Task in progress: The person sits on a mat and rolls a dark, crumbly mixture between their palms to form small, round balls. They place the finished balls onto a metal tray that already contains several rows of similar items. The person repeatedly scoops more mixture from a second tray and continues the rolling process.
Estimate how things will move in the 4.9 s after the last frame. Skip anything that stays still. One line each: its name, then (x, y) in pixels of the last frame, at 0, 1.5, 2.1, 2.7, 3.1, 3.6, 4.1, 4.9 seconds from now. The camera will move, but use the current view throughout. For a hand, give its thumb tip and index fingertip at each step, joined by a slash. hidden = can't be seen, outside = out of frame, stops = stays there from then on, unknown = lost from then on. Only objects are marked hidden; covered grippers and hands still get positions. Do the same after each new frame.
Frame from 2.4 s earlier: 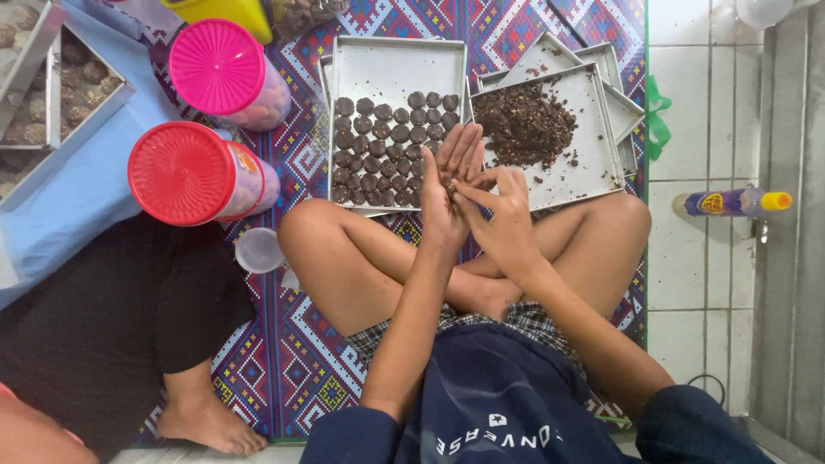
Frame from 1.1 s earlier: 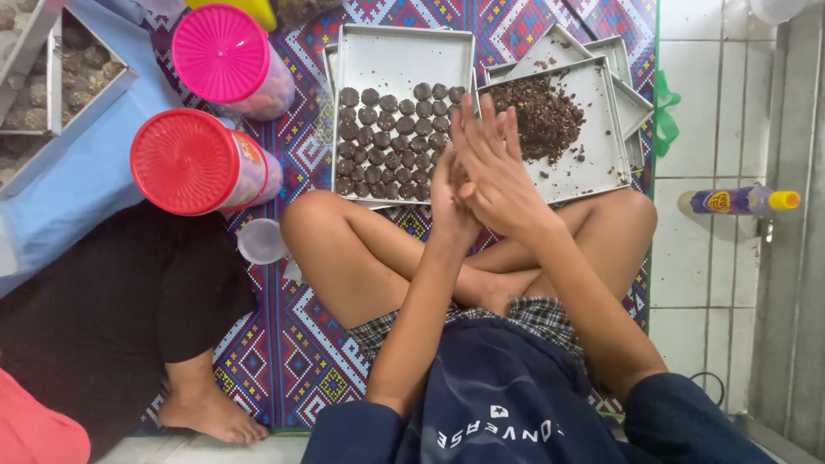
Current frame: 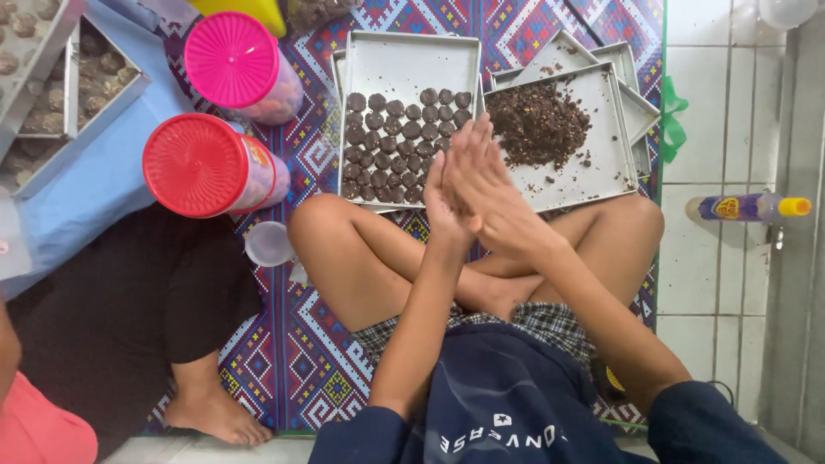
left hand: (478, 225)/(470, 148) (434, 152)/(458, 121) (429, 145)/(455, 115) (440, 161)/(474, 132) (433, 159)/(476, 134) (411, 147)/(464, 124) (421, 147)/(464, 127) (425, 145)/(475, 128)
right hand: (465, 238)/(441, 149) (463, 264)/(420, 171) (524, 204)/(492, 103) (451, 234)/(447, 128) (443, 224)/(439, 128) (487, 196)/(467, 107) (452, 213)/(449, 122) (446, 196)/(443, 173)

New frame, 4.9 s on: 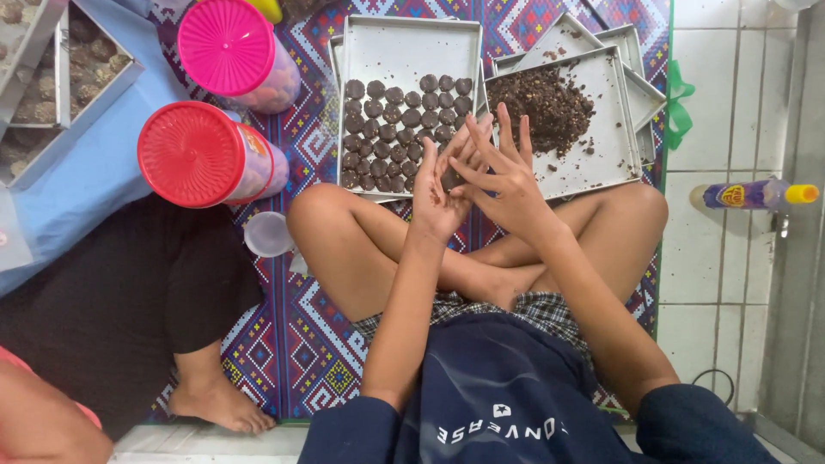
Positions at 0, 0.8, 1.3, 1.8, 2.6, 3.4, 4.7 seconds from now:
dark chocolate dough ball: (451, 180) (447, 188) (438, 182) (423, 119) (402, 83) (400, 86) (408, 83)
left hand: (425, 134)/(477, 117) (421, 142)/(471, 126) (404, 144)/(455, 126) (374, 158)/(411, 136) (358, 183)/(390, 160) (362, 184)/(394, 162) (388, 181)/(418, 162)
right hand: (447, 187)/(443, 163) (460, 184)/(442, 185) (447, 182)/(443, 163) (430, 124)/(433, 110) (407, 78)/(412, 74) (402, 87)/(400, 82) (558, 166)/(567, 151)

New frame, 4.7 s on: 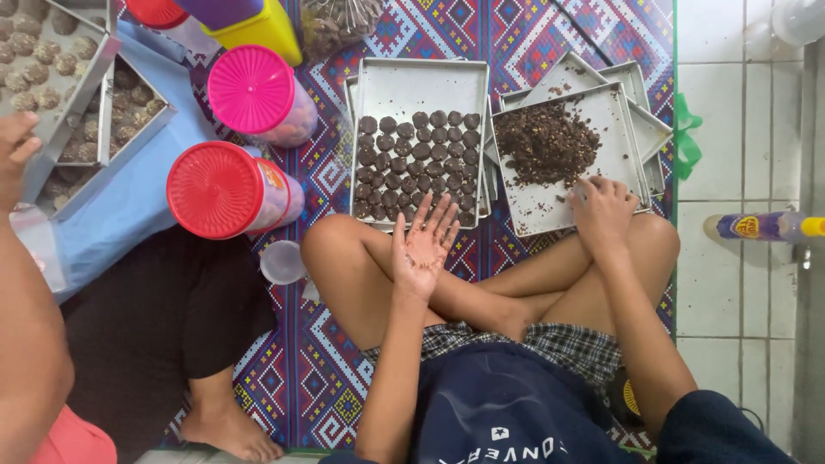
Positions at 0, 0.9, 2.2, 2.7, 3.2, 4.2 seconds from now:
left hand: (400, 213)/(429, 195) (402, 212)/(431, 195) (406, 214)/(433, 197) (408, 216)/(435, 199) (406, 215)/(434, 198) (472, 187)/(502, 174)
right hand: (569, 196)/(578, 181) (580, 197)/(575, 194) (565, 181)/(572, 174) (567, 182)/(569, 177) (583, 179)/(588, 166) (494, 227)/(484, 222)

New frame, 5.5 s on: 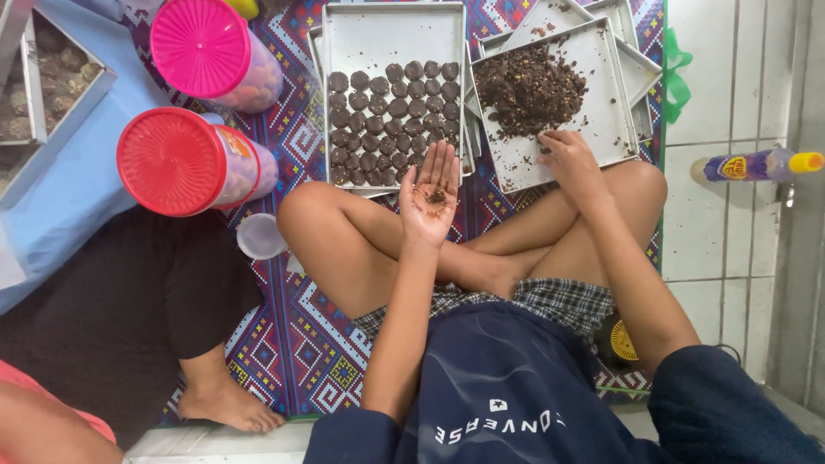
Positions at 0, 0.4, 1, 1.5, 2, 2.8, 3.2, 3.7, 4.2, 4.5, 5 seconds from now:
right hand: (537, 157)/(540, 135) (538, 152)/(539, 136) (539, 149)/(535, 146) (551, 135)/(551, 126) (540, 129)/(539, 122) (533, 136)/(538, 133) (535, 141)/(538, 136) (537, 143)/(540, 139) (551, 136)/(550, 129) (560, 136)/(560, 129) (548, 164)/(544, 144)

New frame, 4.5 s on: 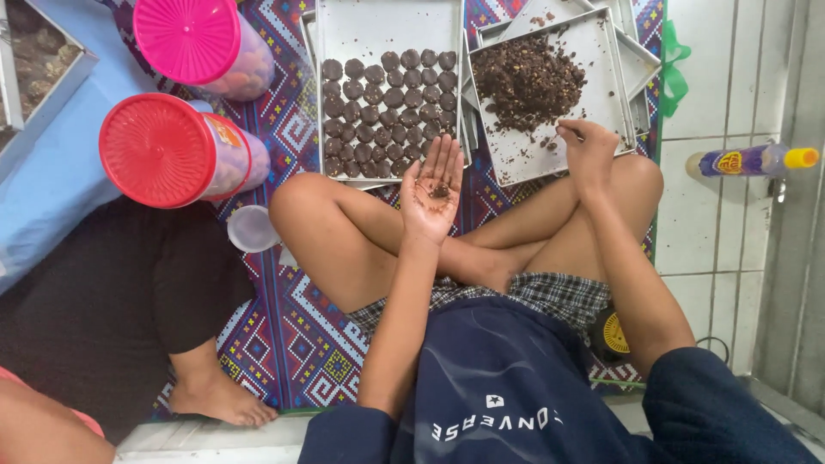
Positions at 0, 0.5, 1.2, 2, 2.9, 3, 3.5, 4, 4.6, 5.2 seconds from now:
small lump of dark crumbly dough: (438, 192) (435, 190) (442, 189) (452, 191) (449, 204) (447, 203) (452, 203) hidden hidden hidden
left hand: (420, 162)/(437, 139) (415, 160)/(434, 137) (421, 159)/(441, 137) (433, 154)/(466, 134) (441, 157)/(472, 135) (440, 156)/(473, 135) (449, 160)/(481, 140) (454, 150)/(486, 127) (448, 171)/(469, 136) (432, 160)/(464, 134)
right hand: (559, 128)/(559, 121) (546, 156)/(542, 136) (555, 146)/(545, 140) (467, 185)/(452, 178) (472, 204)/(444, 194) (469, 203)/(443, 194) (471, 200)/(452, 198) (473, 193)/(452, 191) (442, 236)/(436, 141) (449, 222)/(450, 120)

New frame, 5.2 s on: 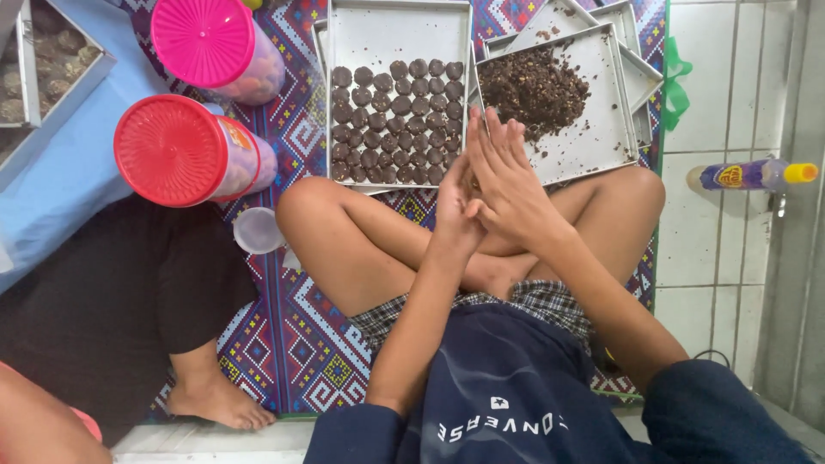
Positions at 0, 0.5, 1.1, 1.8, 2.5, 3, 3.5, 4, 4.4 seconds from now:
left hand: (442, 169)/(473, 144) (450, 155)/(477, 132) (478, 141)/(504, 127) (456, 151)/(478, 138) (465, 146)/(493, 135) (442, 159)/(467, 123) (449, 149)/(477, 133) (458, 159)/(482, 146) (445, 145)/(472, 127)
right hand: (459, 230)/(460, 129) (456, 267)/(436, 164) (465, 237)/(461, 136) (472, 242)/(463, 148) (464, 277)/(440, 175) (471, 267)/(448, 167) (469, 233)/(462, 138) (467, 225)/(464, 124) (467, 256)/(450, 156)

